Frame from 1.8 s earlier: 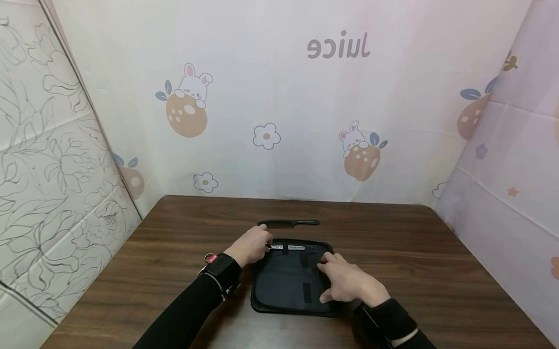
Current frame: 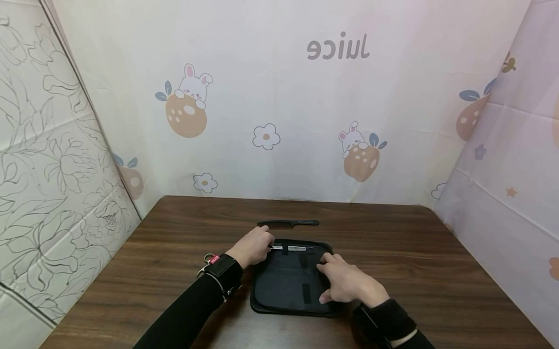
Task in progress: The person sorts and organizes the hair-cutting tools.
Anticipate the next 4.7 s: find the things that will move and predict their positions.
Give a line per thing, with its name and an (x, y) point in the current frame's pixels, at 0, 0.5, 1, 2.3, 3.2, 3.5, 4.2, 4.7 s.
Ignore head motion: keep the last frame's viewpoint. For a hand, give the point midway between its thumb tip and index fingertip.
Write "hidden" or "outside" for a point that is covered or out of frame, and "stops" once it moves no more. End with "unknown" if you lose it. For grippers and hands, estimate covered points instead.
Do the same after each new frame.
silver thinning scissors with toothed blade: (277, 247) (278, 247) (277, 247) (280, 247) (282, 248) (287, 248) stops

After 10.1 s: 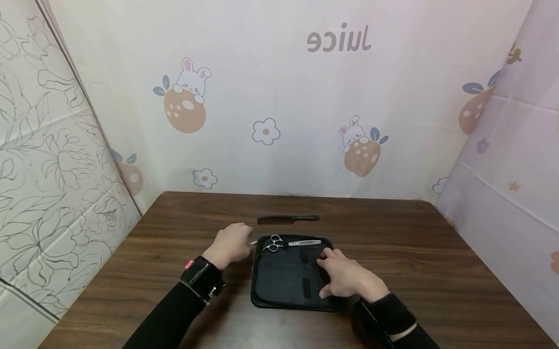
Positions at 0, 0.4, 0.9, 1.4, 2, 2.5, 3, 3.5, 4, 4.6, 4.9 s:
silver straight-blade hair scissors: (252, 243) (252, 243) (252, 243) (226, 255) (223, 258) (223, 258) (226, 258) (236, 251) (247, 246) (260, 242) (264, 240)
left hand: (259, 244) (247, 248) (235, 256) (228, 260) (226, 264) (226, 264) (229, 265) (239, 260) (252, 255) (266, 249) (269, 248)

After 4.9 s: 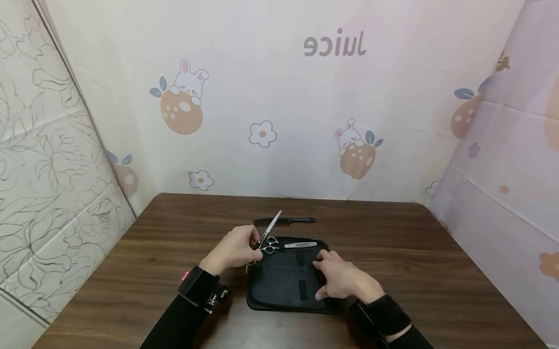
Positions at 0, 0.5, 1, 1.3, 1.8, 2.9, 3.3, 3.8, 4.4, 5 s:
silver straight-blade hair scissors: (263, 239) (267, 240) (272, 239) (278, 241) (284, 241) (293, 239) (294, 238) (296, 238) (298, 240) (302, 242)
left hand: (265, 250) (270, 250) (276, 250) (281, 252) (289, 253) (299, 253) (299, 251) (301, 251) (304, 252) (289, 251)
right hand: (323, 283) (323, 283) (323, 283) (323, 281) (315, 266) (306, 231) (306, 231) (306, 232) (308, 232) (310, 234)

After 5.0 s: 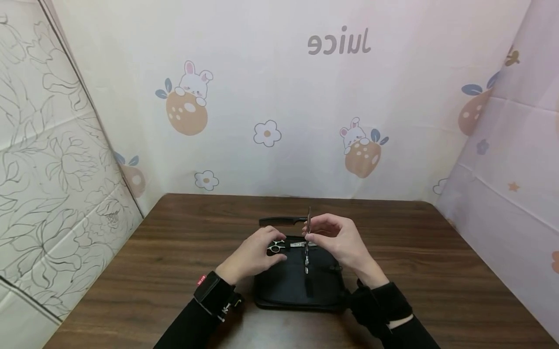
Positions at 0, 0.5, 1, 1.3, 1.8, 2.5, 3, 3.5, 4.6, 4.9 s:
silver straight-blade hair scissors: (307, 241) (308, 241) (308, 245) (308, 244) (312, 245) (313, 248) (314, 252) (315, 252) (323, 253) (325, 254)
left hand: (295, 250) (292, 262) (290, 265) stops
right hand: (316, 233) (316, 235) (313, 237) (312, 238) (313, 238) (317, 249) (321, 255) (325, 255) (336, 255) (339, 256)

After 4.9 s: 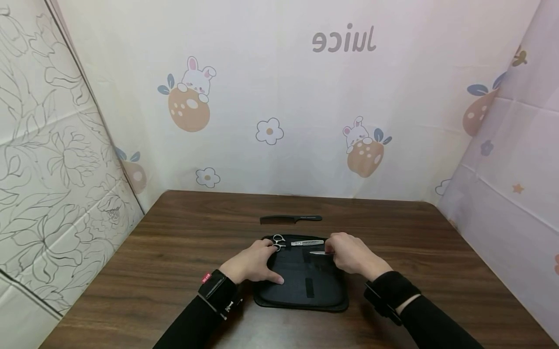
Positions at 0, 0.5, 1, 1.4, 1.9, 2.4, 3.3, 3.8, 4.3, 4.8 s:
silver straight-blade hair scissors: (327, 253) (327, 255) (326, 254) (324, 254) (323, 254) (321, 255) (319, 255) (317, 255) stops
right hand: (340, 256) (339, 258) (337, 257) (334, 256) (332, 256) (330, 258) (328, 257) (327, 257) stops

